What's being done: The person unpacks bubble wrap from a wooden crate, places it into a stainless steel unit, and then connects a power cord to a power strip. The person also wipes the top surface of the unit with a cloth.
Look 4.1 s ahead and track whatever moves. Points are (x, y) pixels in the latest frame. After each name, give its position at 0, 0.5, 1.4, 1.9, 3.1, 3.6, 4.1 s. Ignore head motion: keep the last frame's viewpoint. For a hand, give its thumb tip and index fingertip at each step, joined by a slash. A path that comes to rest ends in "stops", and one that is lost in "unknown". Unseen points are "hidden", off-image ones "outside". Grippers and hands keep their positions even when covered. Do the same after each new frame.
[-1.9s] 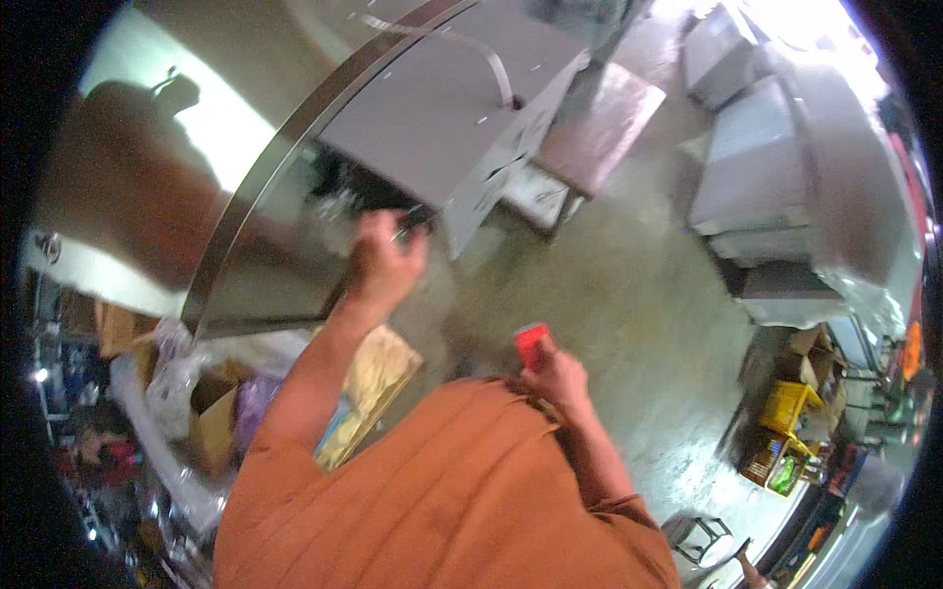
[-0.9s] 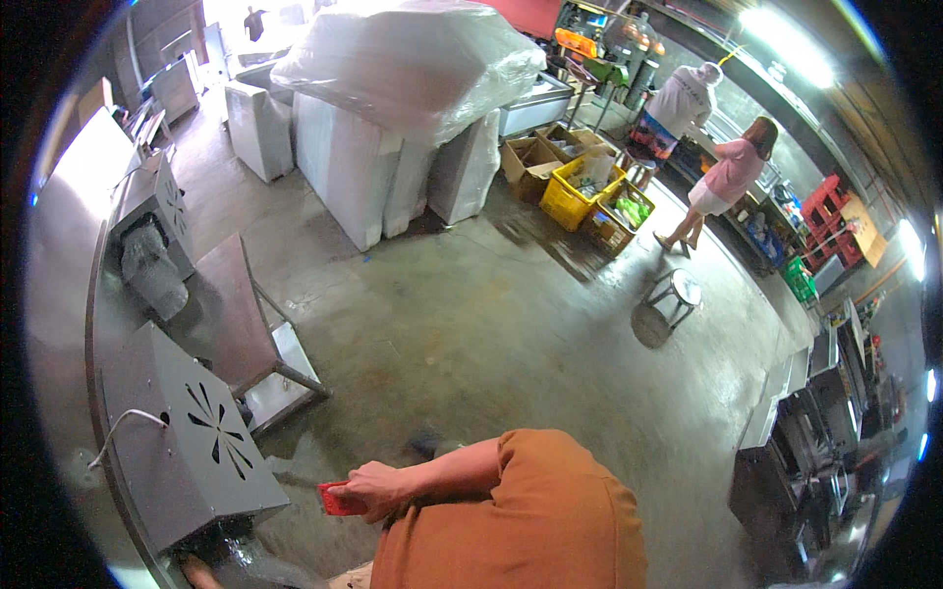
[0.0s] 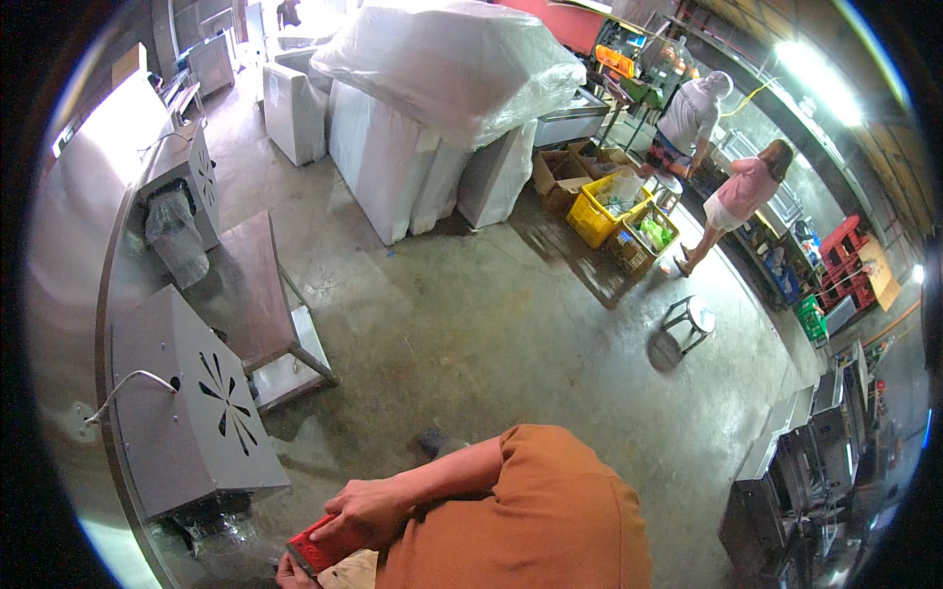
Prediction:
red tape dispenser: (318, 546) (312, 520) (273, 502) (309, 492) (414, 451) (400, 429) (386, 362)
left hand: (292, 553)/(291, 546) (203, 541)/(212, 546) (190, 522)/(192, 526) (188, 507)/(183, 515) (316, 506)/(306, 503) (192, 519)/(183, 524) (244, 541)/(219, 553)
right hand: (366, 546)/(316, 538) (350, 522)/(296, 508) (312, 512)/(262, 489) (337, 503)/(299, 483) (423, 463)/(417, 446) (412, 444)/(402, 412) (403, 371)/(386, 348)

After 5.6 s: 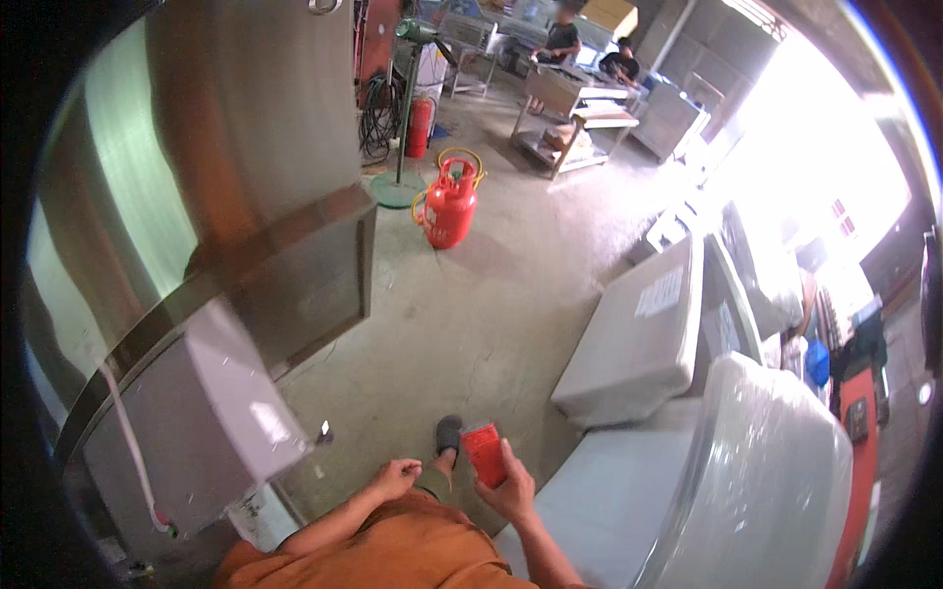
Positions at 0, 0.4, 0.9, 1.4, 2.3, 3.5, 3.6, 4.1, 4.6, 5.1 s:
red tape dispenser: (485, 455) (516, 255) (412, 147) (275, 137) (214, 143) (235, 128) (235, 128) hidden hidden hidden
left hand: (419, 471)/(418, 464) (505, 314)/(488, 335) (424, 197)/(424, 210) (293, 192)/(289, 203) (212, 183)/(207, 187) (287, 145)/(285, 151) (287, 142)/(286, 147) (320, 112)/(320, 117) (386, 43)/(393, 38) (402, 44)/(410, 40)
right hand: (479, 479)/(508, 440) (500, 315)/(530, 296) (427, 206)/(419, 181) (337, 172)/(330, 171) (278, 158)/(292, 158) (372, 96)/(374, 105) (374, 95)/(376, 107) (386, 58)/(382, 60) (379, 57)/(382, 59) (370, 62)/(367, 64)

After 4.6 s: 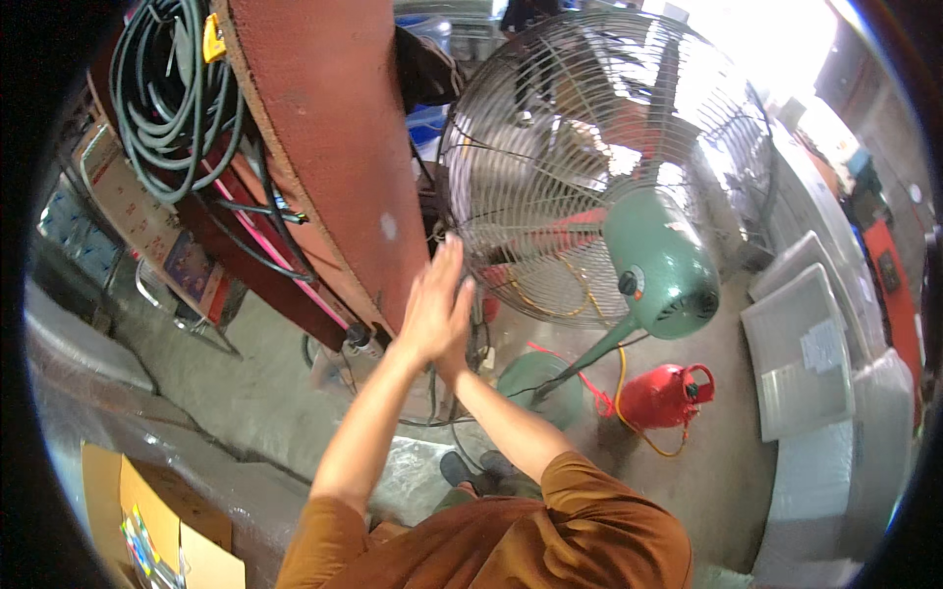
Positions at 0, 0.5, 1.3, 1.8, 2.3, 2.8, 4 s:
white power strip with black extension cord: (486, 358) (501, 352) (559, 434) (727, 482) (713, 549) outside (696, 525)
left hand: (467, 286)/(456, 242) (483, 239)/(476, 201) (473, 395)/(476, 395) (561, 458)/(560, 454) (440, 441)/(437, 441) (447, 362)/(441, 364) (501, 398)/(495, 395)
right hand: (438, 310)/(435, 301) (448, 353)/(445, 364) (786, 546)/(763, 549) outside/(800, 587) outside unknown

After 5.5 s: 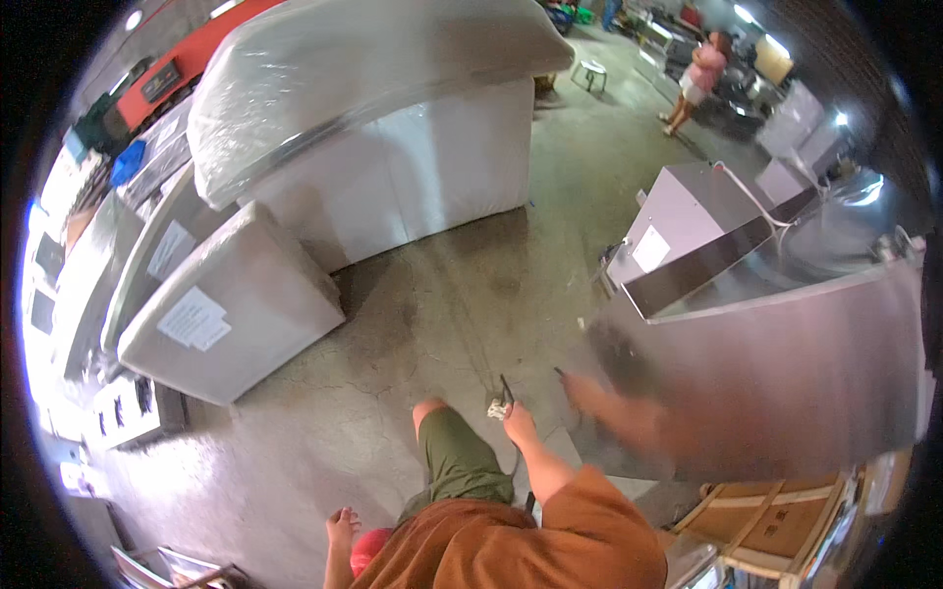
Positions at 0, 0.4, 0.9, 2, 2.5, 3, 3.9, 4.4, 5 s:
white power strip with black extension cord: (500, 408) (517, 297) (533, 180) (650, 117) (702, 122) (709, 222) (695, 223) (684, 211) (668, 229)
left hand: (345, 508)/(352, 511) (342, 402)/(347, 409) (389, 217)/(392, 225) (669, 140)/(665, 144) (711, 138)/(705, 135) (644, 200)/(654, 207) (697, 205)/(710, 225) (677, 199)/(693, 218) (657, 217)/(675, 236)
right hand: (508, 406)/(513, 409) (482, 312)/(486, 315) (573, 174)/(572, 188) (682, 92)/(682, 101) (651, 147)/(649, 152) (567, 249)/(556, 255) (546, 259)/(544, 268) (560, 279)/(553, 286) (646, 277)/(644, 288)

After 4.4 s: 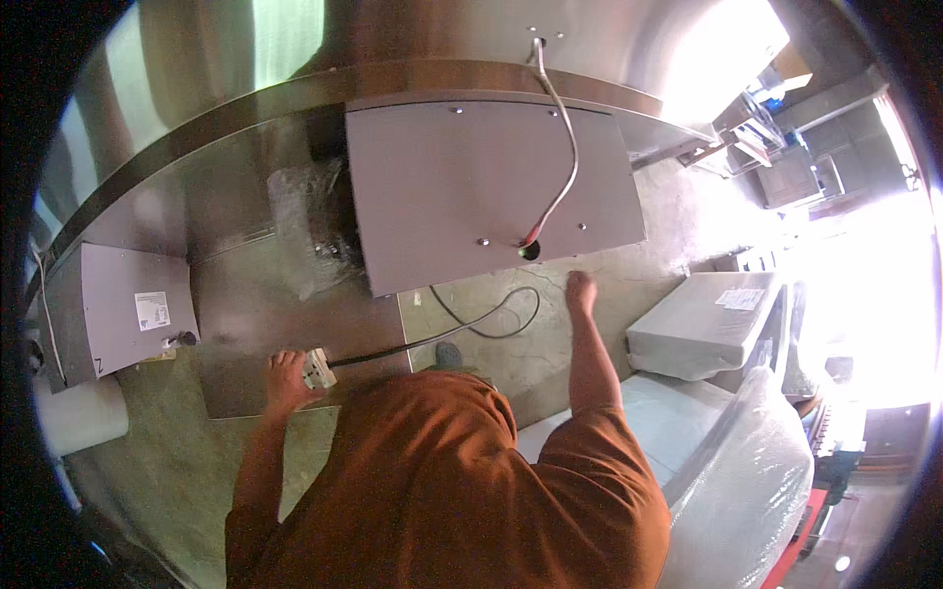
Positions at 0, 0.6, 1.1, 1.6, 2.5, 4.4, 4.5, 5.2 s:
white power strip with black extension cord: (317, 370) (352, 348) (348, 349) (349, 350) (350, 355) (367, 367) (369, 366) (374, 337)
black power plug with cord: hidden hidden hidden hidden (662, 345) (624, 353) (602, 354) (365, 328)
left hand: (322, 393)/(303, 355) (365, 370)/(343, 335) (355, 365)/(340, 340) (358, 362)/(338, 342) (362, 378)/(335, 338) (373, 383)/(348, 346) (374, 383)/(349, 344) (378, 360)/(359, 319)
right hand: (569, 275)/(569, 274) (496, 244)/(493, 238) (467, 269)/(461, 262) (457, 284)/(450, 278) (657, 337)/(655, 332) (646, 352)/(643, 342) (612, 358)/(607, 348) (388, 319)/(384, 310)

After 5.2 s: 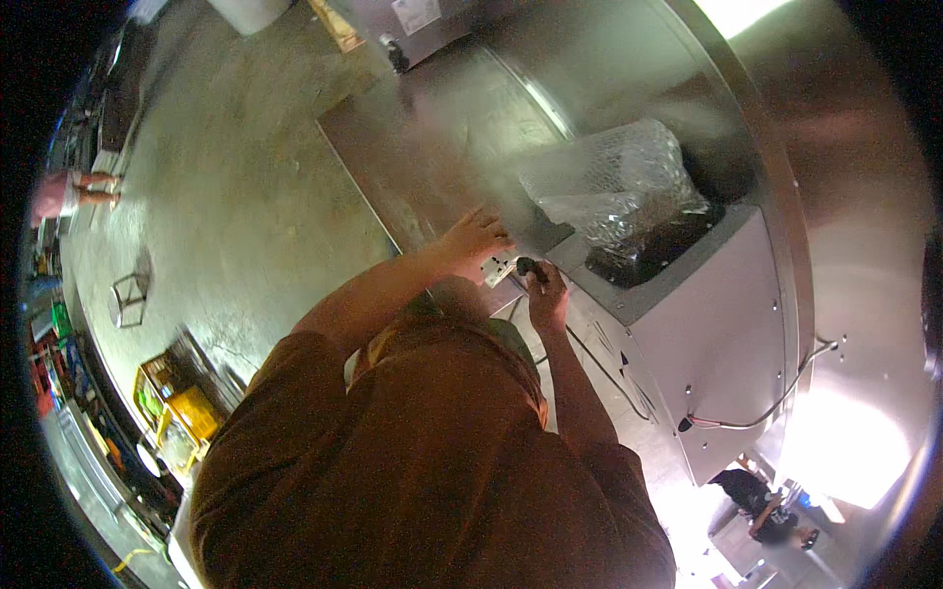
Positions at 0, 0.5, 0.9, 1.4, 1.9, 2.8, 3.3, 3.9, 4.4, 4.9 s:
black power plug with cord: (528, 268) (516, 267) (512, 268) (509, 268) (509, 274) (523, 272) (523, 266) (529, 266) (507, 259) (502, 259)
black power plug with cord: (398, 60) (398, 60) (398, 60) (398, 60) (396, 57) (416, 99) (418, 83) (434, 120) (444, 292) (434, 320)
left hand: (477, 280)/(512, 244) (483, 282)/(522, 246) (483, 282)/(523, 248) (443, 253)/(431, 209) (401, 72)/(387, 80) (415, 65)/(420, 83) (399, 52)/(418, 55) (437, 96)/(445, 104) (448, 278)/(447, 281) (432, 319)/(432, 292)
right hand: (528, 276)/(534, 267) (521, 277)/(527, 266) (516, 279)/(523, 266) (511, 278)/(517, 265) (513, 285)/(517, 273) (516, 290)/(524, 277) (532, 275)/(531, 267) (528, 282)/(537, 272) (512, 275)/(517, 260) (507, 272)/(510, 262)

